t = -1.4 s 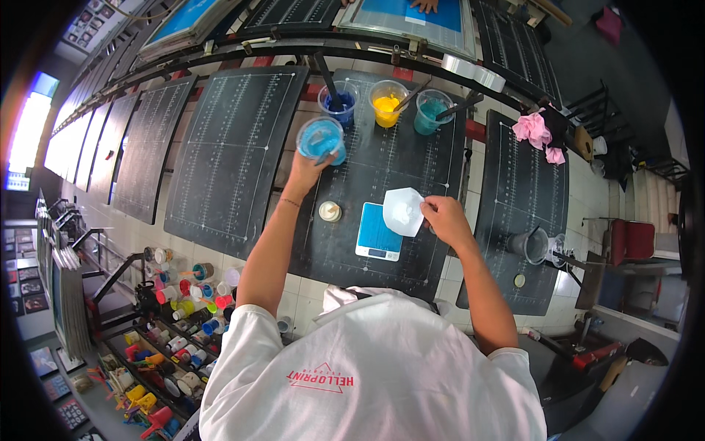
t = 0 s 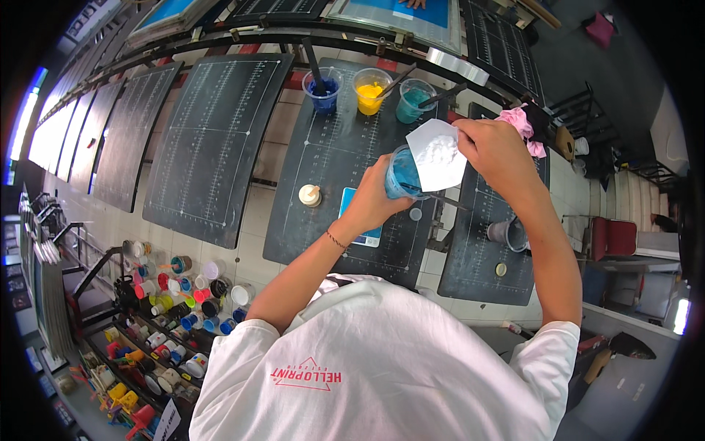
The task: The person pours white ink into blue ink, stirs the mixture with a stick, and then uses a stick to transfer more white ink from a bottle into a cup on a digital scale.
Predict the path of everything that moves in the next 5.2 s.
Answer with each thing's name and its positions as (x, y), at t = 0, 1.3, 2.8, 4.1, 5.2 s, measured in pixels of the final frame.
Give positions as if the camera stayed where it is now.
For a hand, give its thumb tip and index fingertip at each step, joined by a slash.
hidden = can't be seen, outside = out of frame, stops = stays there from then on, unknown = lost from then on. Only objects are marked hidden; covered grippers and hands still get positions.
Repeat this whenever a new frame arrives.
clear plastic cup of light blue ink: (405, 174) (409, 167) (371, 219) (380, 152) (351, 144)
white hexagonal paper sheet: (436, 155) (439, 147) (368, 175) stops
dark flat stirring stick: (438, 198) (439, 186) (391, 240) (405, 173) (369, 134)
left hand: (412, 201)/(399, 157) (413, 194)/(400, 154) (378, 246)/(363, 200) (351, 114)/(369, 123) (332, 111)/(358, 114)
right hand: (462, 136)/(464, 137) (460, 134)/(455, 122) (414, 199)/(408, 176) (424, 224)/(424, 196) (373, 158)/(385, 151)

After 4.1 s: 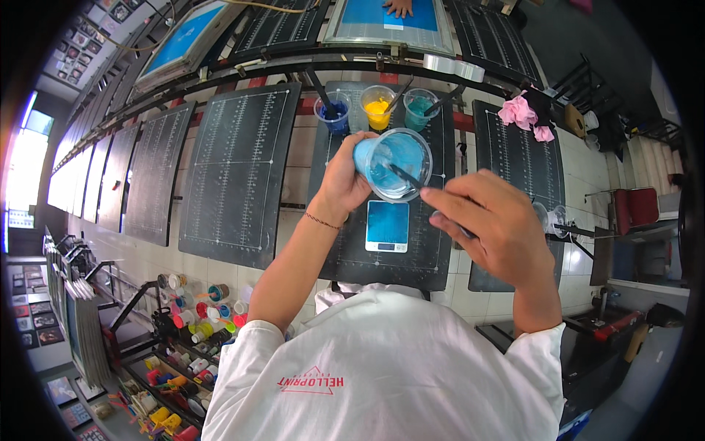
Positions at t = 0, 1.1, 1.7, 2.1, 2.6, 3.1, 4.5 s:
clear plastic cup of light blue ink: (393, 164) (366, 161) (367, 161) (370, 158) (407, 175) (400, 195) (409, 197)
dark flat stirring stick: (412, 181) (377, 153) (379, 151) (387, 167) (427, 173) (423, 186) (448, 217)
left hand: (361, 134)/(379, 139) (344, 133)/(368, 133) (343, 131)/(364, 132) (347, 132)/(373, 133) (381, 152)/(406, 153) (382, 172)/(406, 172) (377, 167)/(393, 169)
right hand: (436, 222)/(431, 198) (384, 172)/(394, 164) (388, 173)/(396, 163) (395, 184)/(400, 177) (430, 182)/(436, 179) (432, 189)/(437, 187) (461, 224)/(463, 221)

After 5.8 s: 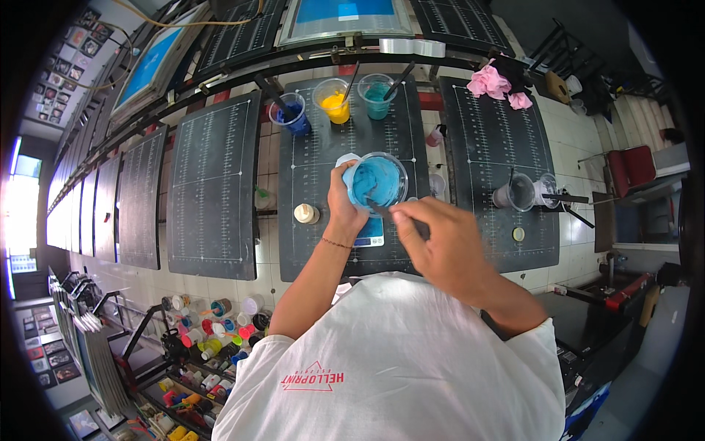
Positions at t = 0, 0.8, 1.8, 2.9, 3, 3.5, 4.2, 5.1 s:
clear plastic cup of light blue ink: (376, 182) (381, 211) (378, 192) (382, 186) (384, 185) (384, 187) (390, 184) (388, 190)
dark flat stirring stick: (382, 211) (384, 200) (387, 196) (406, 184) (403, 192) (413, 187) (422, 180) (419, 188)
left hand: (345, 165)/(360, 163) (381, 185)/(401, 190) (352, 172)/(371, 171) (350, 168)/(364, 169) (351, 168)/(365, 168) (355, 172)/(370, 171) stops
right hand: (396, 222)/(400, 220) (402, 219)/(396, 212) (403, 210)/(407, 205) (416, 195)/(416, 191) (414, 198)/(414, 194) (424, 188)/(423, 186) (436, 179)/(433, 178) (426, 191)/(425, 191)

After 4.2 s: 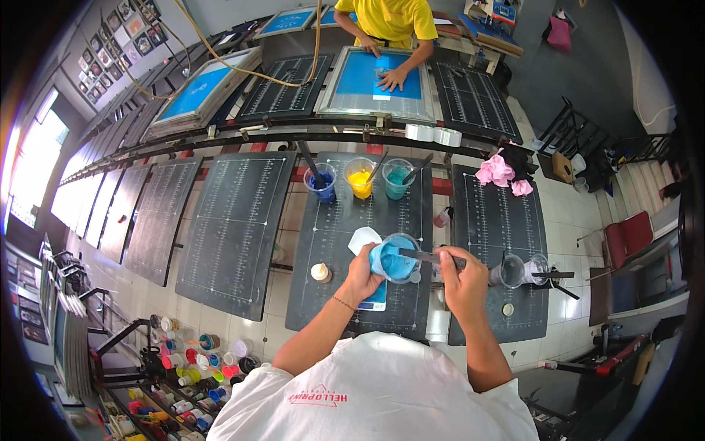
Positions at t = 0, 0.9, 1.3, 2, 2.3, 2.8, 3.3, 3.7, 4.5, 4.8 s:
dark flat stirring stick: (425, 257) (422, 263) (424, 261) (428, 261) (415, 272) (410, 272) (419, 263) (420, 260) (397, 282) (418, 264)
left hand: (371, 243)/(385, 245) (371, 246)/(384, 247) (373, 246)/(386, 249) (375, 245)/(388, 248) (374, 244)/(386, 246) (371, 245)/(383, 247) (371, 243)/(383, 245) (372, 241)/(384, 243) (385, 252)/(405, 261) (384, 247)/(401, 254)
right hand: (437, 257)/(434, 256) (427, 266)/(426, 266) (436, 261)/(434, 262) (438, 262)/(436, 265) (428, 267)/(427, 271) (431, 265)/(430, 267) (425, 266)/(426, 267) (424, 265)/(425, 266) (407, 294)/(406, 289) (420, 275)/(425, 274)

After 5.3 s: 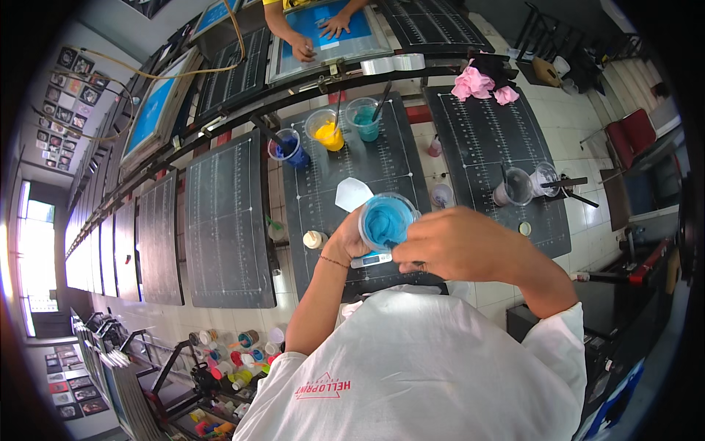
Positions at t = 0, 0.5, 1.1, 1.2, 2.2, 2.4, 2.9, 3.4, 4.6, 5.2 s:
clear plastic cup of light blue ink: (388, 222) (380, 210) (378, 200) (382, 198) (378, 204) (385, 208) (384, 205) (379, 211) (363, 196) (363, 195)
dark flat stirring stick: (390, 245) (397, 215) (402, 202) (395, 211) (397, 202) (399, 194) (398, 207) (398, 220) (386, 197) (389, 199)
left hand: (373, 199)/(399, 206) (356, 189)/(376, 185) (347, 189)/(369, 181) (355, 189)/(383, 185) (350, 184)/(369, 180) (353, 188)/(375, 183) (353, 188)/(371, 185) (348, 190)/(365, 187) (324, 172)/(337, 166) (328, 168)/(345, 163)
right hand: (410, 249)/(409, 242) (407, 225)/(414, 218) (411, 217)/(412, 209) (419, 239)/(408, 224) (407, 218)/(411, 210) (405, 215)/(409, 206) (408, 214)/(411, 209) (417, 206)/(414, 202) (405, 217)/(402, 204) (410, 215)/(422, 223)

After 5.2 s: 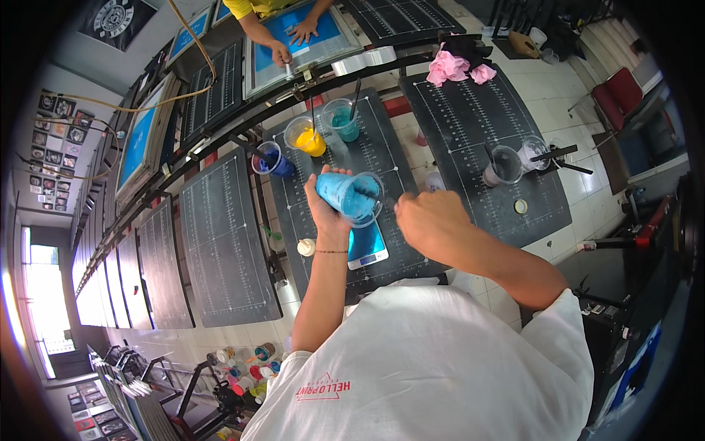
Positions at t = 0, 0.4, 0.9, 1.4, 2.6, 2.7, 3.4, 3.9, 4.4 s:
clear plastic cup of light blue ink: (350, 196) (354, 195) (362, 191) (366, 188) (366, 195) stops
dark flat stirring stick: (372, 197) (376, 189) (385, 184) (383, 186) (376, 209) (379, 186) (382, 183) (383, 194) (376, 210)
left hand: (311, 175)/(327, 168) (318, 178)/(335, 170) (333, 175)/(352, 169) stops
right hand: (395, 210)/(409, 217) (394, 209)/(409, 215) (393, 203)/(409, 212) (403, 210)/(410, 211) (393, 206)/(405, 211) (395, 195)/(408, 201) (396, 201)/(409, 205) (398, 197)/(411, 202) (392, 203)/(407, 208)

